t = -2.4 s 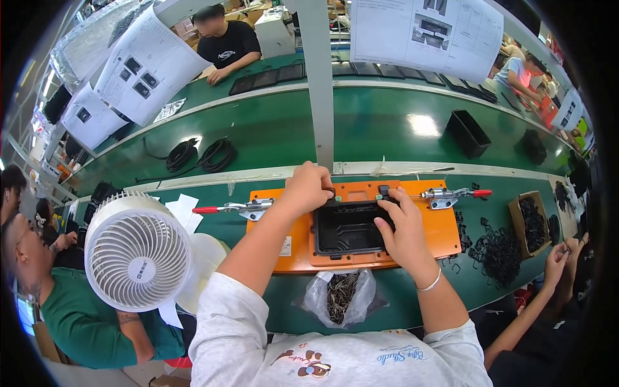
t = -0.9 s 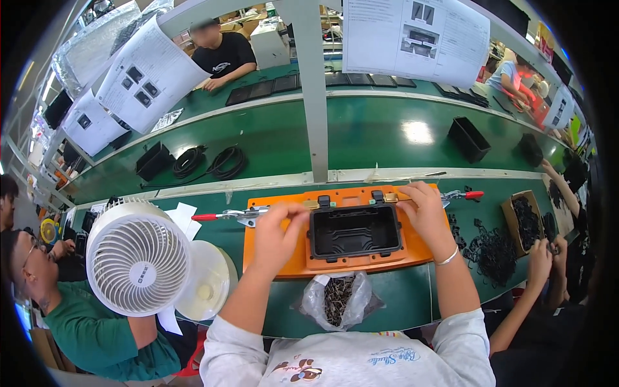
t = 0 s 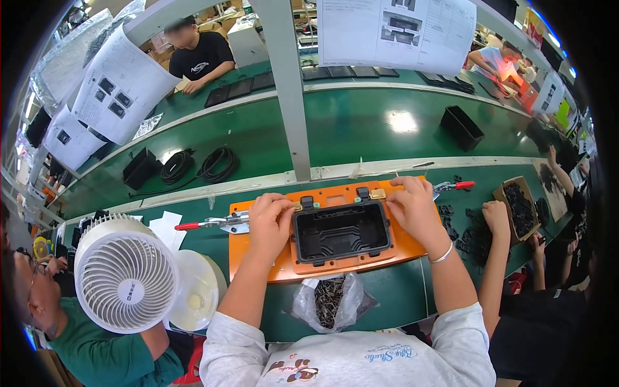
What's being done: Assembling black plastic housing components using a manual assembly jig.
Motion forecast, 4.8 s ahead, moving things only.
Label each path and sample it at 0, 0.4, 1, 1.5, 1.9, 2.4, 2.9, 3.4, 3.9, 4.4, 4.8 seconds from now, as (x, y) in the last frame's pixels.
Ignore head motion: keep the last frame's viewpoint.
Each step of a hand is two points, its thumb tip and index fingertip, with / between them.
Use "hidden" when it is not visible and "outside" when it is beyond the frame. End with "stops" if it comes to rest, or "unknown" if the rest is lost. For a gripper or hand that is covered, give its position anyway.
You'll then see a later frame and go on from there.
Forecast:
red-handled toggle clamp lever: (463, 185) (463, 185) (463, 185) (463, 185) (463, 185) (450, 173) (464, 173) (464, 185) stops
red-handled toggle clamp lever: (188, 226) (188, 226) (188, 226) (188, 226) (188, 226) (188, 226) (188, 226) (190, 224) (186, 211) (252, 206) (208, 198)
right hand: (393, 204)/(394, 199) (388, 200)/(387, 198) (389, 199)/(391, 198) (395, 208)/(389, 195) (487, 180)/(473, 187) (459, 129)/(460, 157) (477, 133)/(478, 144) (307, 222)/(301, 179) (309, 205)/(313, 196) (309, 208)/(316, 200) (314, 204)/(320, 198)

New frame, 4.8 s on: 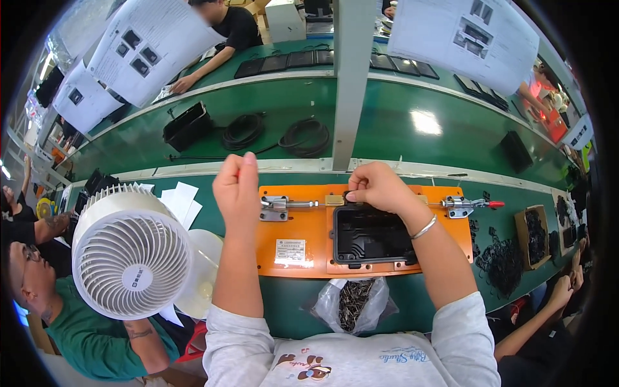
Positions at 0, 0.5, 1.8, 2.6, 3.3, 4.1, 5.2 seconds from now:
black plastic housing: (373, 236) (373, 236) (407, 189) (463, 153) stops
red-handled toggle clamp lever: (239, 179) (214, 195) (206, 207) stops
small black latch: (348, 195) (351, 199) (366, 152) hidden hidden hidden hidden
left hand: (254, 156)/(252, 179) (190, 163)/(203, 182) (332, 225)/(314, 236) (303, 337)/(295, 339) (298, 350)/(301, 345) (309, 359)/(309, 355) (290, 310)/(272, 286)
right hand: (350, 198)/(357, 194) (355, 200)/(359, 196) (451, 176)/(460, 184) (436, 297)/(429, 282) (400, 366)/(405, 355) (395, 362)/(400, 359) (387, 341)/(389, 342)

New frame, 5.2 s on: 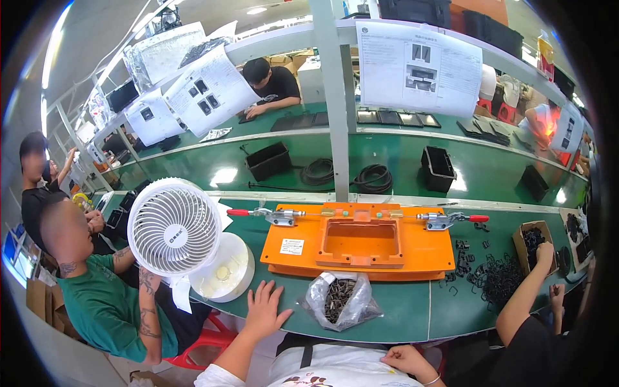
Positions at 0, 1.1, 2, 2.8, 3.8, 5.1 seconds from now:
black plastic housing: (268, 162) (268, 162) (284, 150) (364, 227) (362, 235) (362, 235)
left hand: (291, 312)/(279, 288) (274, 276)/(271, 269) (280, 155)/(273, 157) (344, 264)/(340, 251) (338, 265)/(333, 234) (333, 276)/(330, 248)
right hand: (381, 361)/(384, 362) (389, 324)/(392, 326) (395, 320)/(397, 324) (454, 302)/(459, 300) (466, 270)/(473, 263) (463, 278)/(471, 269)

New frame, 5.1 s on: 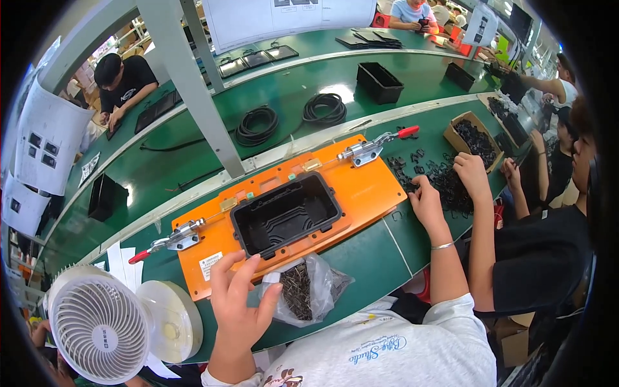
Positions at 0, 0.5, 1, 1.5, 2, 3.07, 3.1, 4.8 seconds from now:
small black latch: hidden hidden (326, 243) (264, 222) (246, 218) (220, 209) (221, 209) (242, 195)
small black latch: hidden (413, 193) (347, 233) (262, 201) (298, 165) (300, 166) (300, 167) (295, 169)
left hand: (278, 284)/(255, 258) (289, 288)/(270, 262) (329, 252)/(322, 221) (267, 234)/(269, 223) (247, 224)/(247, 212) (221, 213)/(220, 205) (222, 212)/(221, 204) (253, 223)/(245, 203)
right hand: (410, 195)/(415, 184) (412, 194)/(414, 189) (342, 237)/(330, 229) (271, 202)/(255, 177) (306, 164)/(307, 159) (303, 171)/(303, 162) (302, 172)/(302, 162) (302, 260)/(303, 233)

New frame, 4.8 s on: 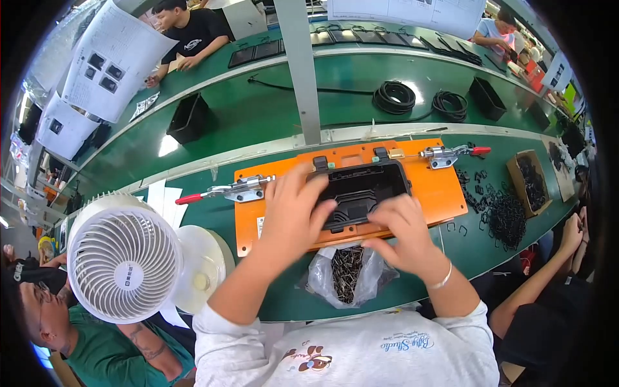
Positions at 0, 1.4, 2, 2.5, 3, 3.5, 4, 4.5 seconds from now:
red-handled toggle clamp lever: (480, 151) (480, 151) (480, 151) (478, 152) (488, 139) (438, 112) (481, 151) (481, 151)
red-handled toggle clamp lever: (189, 198) (189, 198) (189, 198) (189, 198) (189, 198) (189, 198) (191, 200) (203, 160)
left hand: (325, 195)/(322, 173) (306, 219)/(302, 218) (300, 176)/(298, 173) (369, 180)/(346, 127) (383, 173)/(373, 150) (370, 172)/(358, 144) (195, 198)/(197, 196) (203, 136)/(212, 153)
right hand: (363, 244)/(372, 217) (414, 164)/(414, 161) (423, 168)/(428, 151) (491, 144)/(474, 149) (507, 119)/(497, 128) (437, 110)/(434, 109) (327, 176)/(317, 135) (324, 182)/(324, 155)

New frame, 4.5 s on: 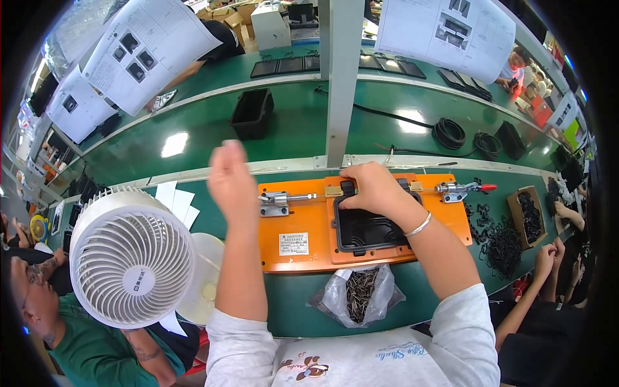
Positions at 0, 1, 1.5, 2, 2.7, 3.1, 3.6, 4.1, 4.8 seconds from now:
black plastic housing: (375, 224) (375, 224) (375, 224) (381, 220) (420, 204) (439, 210) (391, 122) (423, 106) (423, 106)
black plastic housing: (252, 113) (252, 113) (252, 113) (252, 113) (252, 113) (252, 113) (252, 113) (252, 113) (300, 120)
red-handled toggle clamp lever: (232, 169) (220, 190) (215, 198) (209, 206) stops
small black latch: (347, 188) (348, 190) (347, 190) (343, 192) (358, 201) (368, 185) hidden hidden hidden
small black latch: (400, 185) (400, 185) (400, 185) (402, 183) (445, 178) (439, 176) hidden hidden hidden
left hand: (235, 144)/(242, 163) (199, 159)/(214, 173) (216, 167)/(180, 159) (339, 221)/(322, 220) (362, 231)/(345, 237) (372, 224)/(351, 231) (368, 124)/(367, 132) (354, 164)/(345, 171) (294, 128)/(278, 126)
right hand: (345, 205)/(346, 179) (350, 189)/(351, 187) (389, 158)/(392, 150) (419, 215)/(434, 207) (449, 201)/(472, 204) (464, 197)/(480, 204) (521, 204)/(514, 204) (512, 200)/(507, 198) (502, 202)/(497, 200)

